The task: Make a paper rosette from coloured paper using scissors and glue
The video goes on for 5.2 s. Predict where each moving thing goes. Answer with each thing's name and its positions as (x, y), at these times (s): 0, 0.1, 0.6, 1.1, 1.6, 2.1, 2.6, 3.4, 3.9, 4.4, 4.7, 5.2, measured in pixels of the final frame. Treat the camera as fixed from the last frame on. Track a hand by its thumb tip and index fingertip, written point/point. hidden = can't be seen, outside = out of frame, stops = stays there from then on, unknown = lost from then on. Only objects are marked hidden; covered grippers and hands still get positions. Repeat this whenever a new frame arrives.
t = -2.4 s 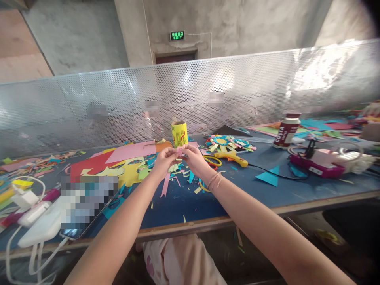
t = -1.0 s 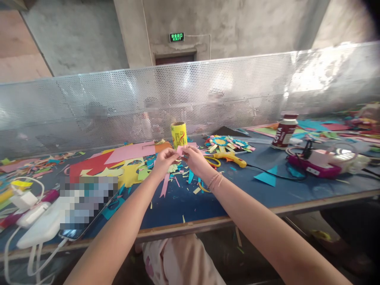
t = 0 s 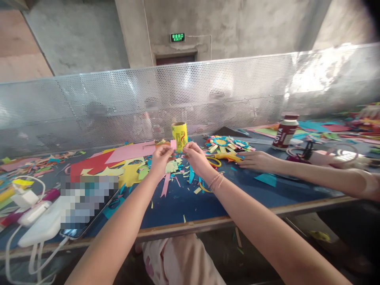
small pink paper strip: (173, 145) (174, 144) (174, 145) (175, 146) (175, 149) (178, 154) stops
left hand: (175, 147)/(171, 150) (175, 148)/(171, 150) (175, 148)/(172, 150) (176, 149)/(173, 150) (172, 151)/(173, 150) (176, 153)/(176, 153) stops

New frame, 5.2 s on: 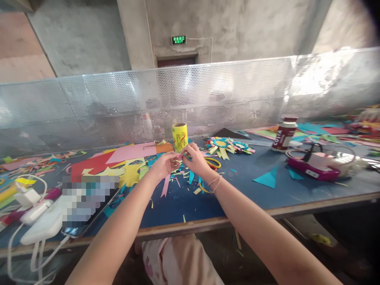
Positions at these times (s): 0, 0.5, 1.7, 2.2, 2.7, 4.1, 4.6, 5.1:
yellow hot glue gun: hidden hidden hidden hidden (338, 105) (338, 105) (269, 152) (253, 145)
right hand: (184, 155)/(182, 155) (183, 156)/(182, 155) (183, 156)/(182, 156) (183, 156)/(182, 156) (184, 156)/(182, 155) (273, 153)/(272, 149) (259, 157)/(266, 159) (254, 148)/(252, 148)

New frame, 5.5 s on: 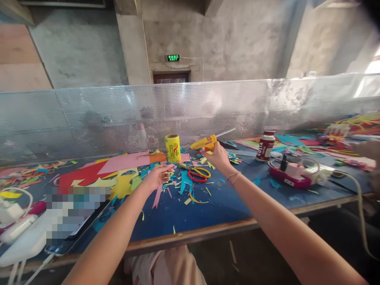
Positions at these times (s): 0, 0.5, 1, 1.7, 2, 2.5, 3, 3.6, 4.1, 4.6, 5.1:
yellow hot glue gun: (205, 143) (192, 159) (191, 160) (191, 160) (191, 160) (192, 160) (219, 156) (243, 172) (235, 169) stops
small pink paper strip: (170, 167) (173, 170) (173, 172) (173, 171) (172, 170) (172, 169) (168, 165) (164, 163) (162, 160) (169, 159) (178, 160)
left hand: (170, 167)/(169, 167) (175, 172)/(172, 174) (176, 173)/(173, 174) (176, 172)/(172, 174) (175, 172)/(172, 173) (174, 171)/(171, 172) (170, 168)/(168, 168) (166, 166)/(163, 166) (165, 164)/(162, 165) (163, 164)/(162, 165) (161, 180)/(152, 179)
right hand: (204, 152)/(210, 147) (194, 164)/(199, 161) (194, 164)/(198, 163) (194, 164)/(198, 163) (195, 164)/(198, 163) (194, 165)/(198, 163) (219, 161)/(227, 159) (222, 162)/(221, 158) (164, 165)/(167, 163) (169, 162)/(172, 164) (177, 163)/(180, 164)

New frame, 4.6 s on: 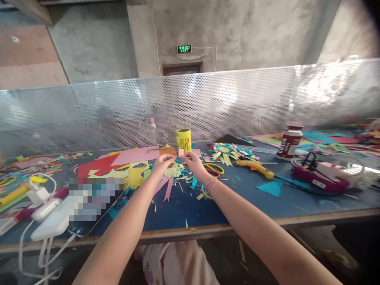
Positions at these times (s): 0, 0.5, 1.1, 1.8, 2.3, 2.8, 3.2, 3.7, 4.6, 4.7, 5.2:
small pink paper strip: (181, 153) (190, 155) (189, 156) (191, 153) (190, 152) (189, 154) (189, 154) (189, 153) (188, 154) (188, 154) hidden
yellow-green paper rosette with pink tails: (173, 170) (173, 170) (178, 168) (189, 167) (190, 167) (194, 168) (193, 167) stops
left hand: (175, 158)/(174, 159) (172, 174)/(163, 173) (171, 173)/(166, 166) (177, 168)/(176, 161) (179, 164)/(180, 162) stops
right hand: (181, 156)/(184, 158) (189, 157)/(192, 158) (189, 158)/(192, 159) (194, 153)/(195, 151) (192, 152)/(193, 151) (188, 156)/(187, 153) (189, 156)/(187, 154) (190, 150)/(187, 153) (188, 154)/(188, 153) stops

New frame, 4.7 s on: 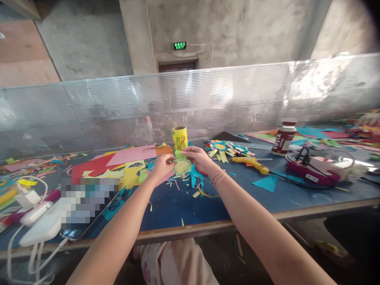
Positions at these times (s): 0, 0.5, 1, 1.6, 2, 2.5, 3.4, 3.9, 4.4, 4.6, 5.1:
small pink paper strip: (183, 152) hidden hidden hidden hidden hidden hidden (184, 158) (184, 153) (181, 157) (179, 159)
yellow-green paper rosette with pink tails: (182, 165) (182, 166) (181, 165) (182, 165) (179, 161) (174, 150) (176, 148) (178, 147) (183, 140) (179, 143) (177, 146)
left hand: (175, 163)/(176, 161) (176, 163)/(177, 161) (175, 163)/(176, 161) (176, 163)/(176, 161) (173, 160)/(175, 160) (166, 154)/(169, 156) (170, 156)/(174, 159) (170, 158)/(176, 156) (171, 152)/(170, 154) (176, 155)/(173, 156) (177, 155)/(174, 153)

